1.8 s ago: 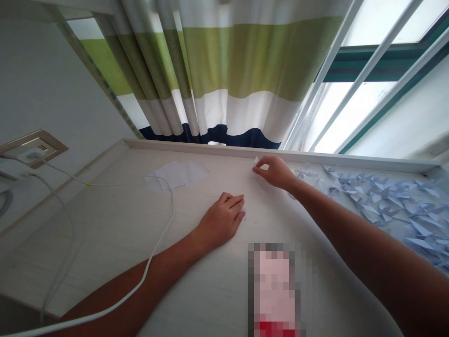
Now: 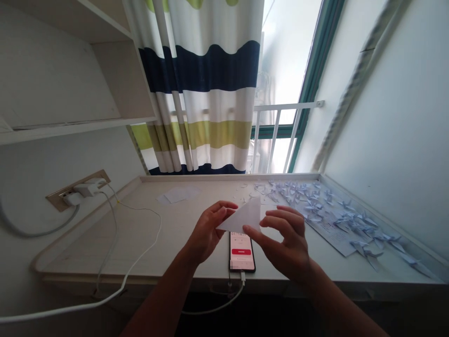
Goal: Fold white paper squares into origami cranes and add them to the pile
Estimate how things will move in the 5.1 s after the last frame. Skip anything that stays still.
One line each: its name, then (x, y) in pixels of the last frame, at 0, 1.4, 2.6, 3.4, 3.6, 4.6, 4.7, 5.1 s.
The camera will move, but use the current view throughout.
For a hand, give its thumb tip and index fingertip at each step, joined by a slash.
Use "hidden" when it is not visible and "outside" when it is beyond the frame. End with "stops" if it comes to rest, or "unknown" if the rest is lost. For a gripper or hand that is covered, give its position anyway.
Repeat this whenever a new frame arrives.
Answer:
white paper square: (243, 217) (249, 234) (257, 262) (251, 249) (249, 249) (239, 229) (238, 229) (234, 227)
left hand: (228, 207)/(235, 209) (243, 235)/(245, 231) (238, 250)/(249, 263) (249, 254)/(248, 260) (248, 256)/(246, 261) (237, 235)/(238, 244) (235, 233)/(236, 241) (235, 236)/(235, 240)
right hand: (253, 228)/(241, 231) (264, 232)/(272, 241) (253, 251)/(249, 247) (243, 229)/(242, 233) (242, 228)/(243, 231) (243, 228)/(251, 247) (243, 232)/(250, 248) (243, 241)/(249, 247)

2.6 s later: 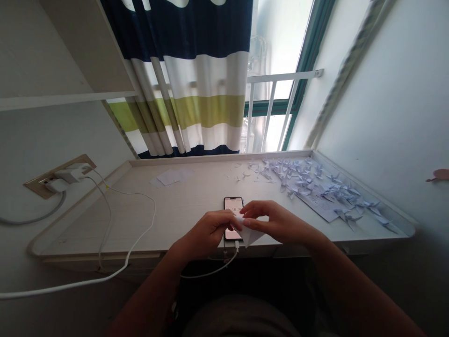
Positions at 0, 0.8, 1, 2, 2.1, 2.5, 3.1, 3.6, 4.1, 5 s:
white paper square: (250, 231) (244, 220) (242, 220) (233, 203) (232, 203) (228, 201) (226, 200) (230, 199) (243, 210) (240, 213)
left hand: (232, 222)/(242, 232) (242, 225)/(241, 230) (241, 227)/(240, 231) (230, 209)/(232, 217) (229, 207)/(230, 215) (229, 210)/(229, 213) (233, 208)/(229, 202) (233, 198)/(228, 191) (245, 212)/(239, 201) (244, 203)/(244, 210)
right hand: (246, 222)/(243, 219) (236, 202)/(236, 206) (235, 201)/(237, 205) (236, 201)/(245, 219) (236, 205)/(243, 219) (236, 213)/(242, 219) (238, 211)/(240, 219) (241, 210)/(242, 217) (233, 197)/(238, 205) (229, 189)/(232, 197)

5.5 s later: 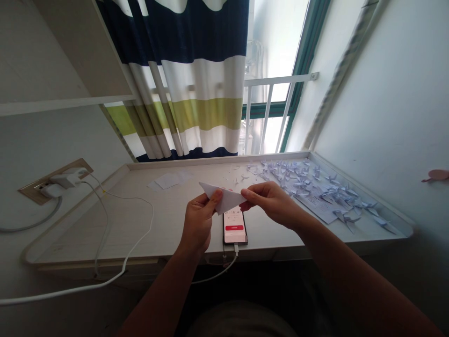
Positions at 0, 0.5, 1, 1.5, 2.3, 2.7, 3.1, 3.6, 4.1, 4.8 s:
white paper square: (226, 198) (229, 207) (240, 213) (243, 217) (249, 223) (249, 229) (245, 229) (246, 223) (243, 214) (239, 206)
left hand: (222, 189)/(225, 189) (223, 201)/(226, 198) (233, 212)/(233, 213) (240, 212)/(243, 215) (245, 213)/(238, 233) (246, 217)/(245, 232) (242, 219)/(242, 236) (241, 217)/(248, 230) (235, 217)/(240, 232) (234, 225)/(223, 202)
right hand: (238, 194)/(240, 207) (244, 200)/(243, 200) (249, 203)/(246, 204) (249, 201)/(244, 205) (258, 186)/(245, 198) (240, 209)/(239, 215) (249, 191)/(243, 198) (237, 190)/(237, 204) (238, 181)/(237, 194) (240, 198)/(244, 209)

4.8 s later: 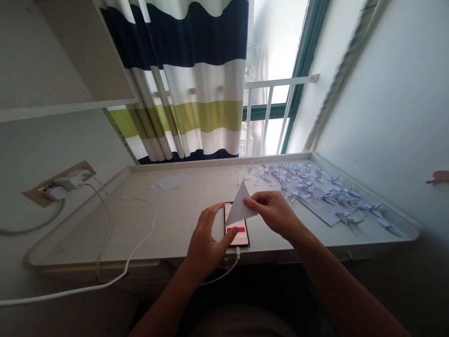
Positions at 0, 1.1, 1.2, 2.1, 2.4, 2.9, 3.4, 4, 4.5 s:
white paper square: (240, 207) (236, 211) (231, 213) (233, 215) (235, 213) (232, 217) (237, 218) (233, 217) (231, 219)
left hand: (235, 226)/(224, 203) (223, 211)/(225, 208) (221, 214)/(225, 211) (223, 217)/(224, 204) (226, 216)/(221, 209) (232, 218)/(229, 211) (234, 217)/(235, 213) (233, 216)/(236, 215) (235, 220)/(232, 218)
right hand: (241, 198)/(245, 210) (242, 209)/(245, 195) (243, 210)/(244, 189) (248, 213)/(247, 206) (244, 213)/(246, 210) (237, 217)/(236, 212) (238, 216)/(235, 214) (239, 215)/(235, 215) (237, 220)/(230, 216)

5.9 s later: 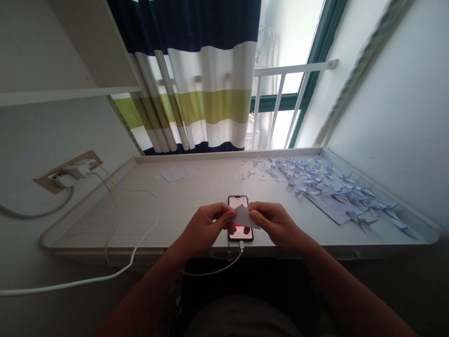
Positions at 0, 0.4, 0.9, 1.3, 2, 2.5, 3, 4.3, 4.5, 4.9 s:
white paper square: (243, 217) (246, 220) (232, 212) (237, 207) (238, 214) (239, 214) (236, 217) (241, 221) (243, 222) (246, 218)
left hand: (236, 211)/(236, 220) (238, 211)/(239, 214) (238, 215)/(231, 204) (234, 214)/(231, 214) (237, 222)/(242, 221) (233, 219)/(240, 216) (234, 216)/(239, 210) (244, 223)/(244, 229) (247, 223)/(248, 231) (251, 218)/(247, 227)
right hand: (247, 213)/(242, 222) (246, 219)/(243, 218) (245, 216)/(246, 219) (245, 216)/(247, 221) (244, 220)/(239, 216) (241, 217)/(242, 209) (240, 215)/(238, 215) (239, 217)/(240, 223) (240, 221)/(243, 225) (246, 218)/(248, 221)

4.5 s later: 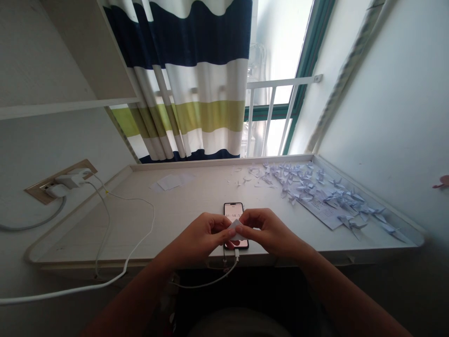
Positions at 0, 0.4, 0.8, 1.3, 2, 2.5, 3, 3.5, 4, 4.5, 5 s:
white paper square: (236, 229) (239, 225) (240, 223) (245, 226) (244, 235) (235, 241) (236, 240) (231, 245) (239, 243) (239, 247) (237, 250)
left hand: (240, 229)/(241, 237) (243, 224)/(241, 233) (243, 221)/(242, 227) (239, 226)/(233, 216) (241, 248)/(240, 236) (229, 243)/(231, 230) (231, 234)/(236, 231) (224, 236)/(221, 220) (237, 243)/(237, 233) (238, 241)/(238, 242) (237, 239)/(239, 239)
right hand: (233, 228)/(236, 232) (238, 225)/(241, 228) (242, 224)/(243, 225) (245, 228)/(245, 235) (241, 236)/(247, 240) (242, 240)/(237, 226) (246, 240)/(246, 218) (242, 249)/(240, 239) (245, 245)/(242, 233) (242, 242)/(238, 242) (240, 243)/(239, 242)

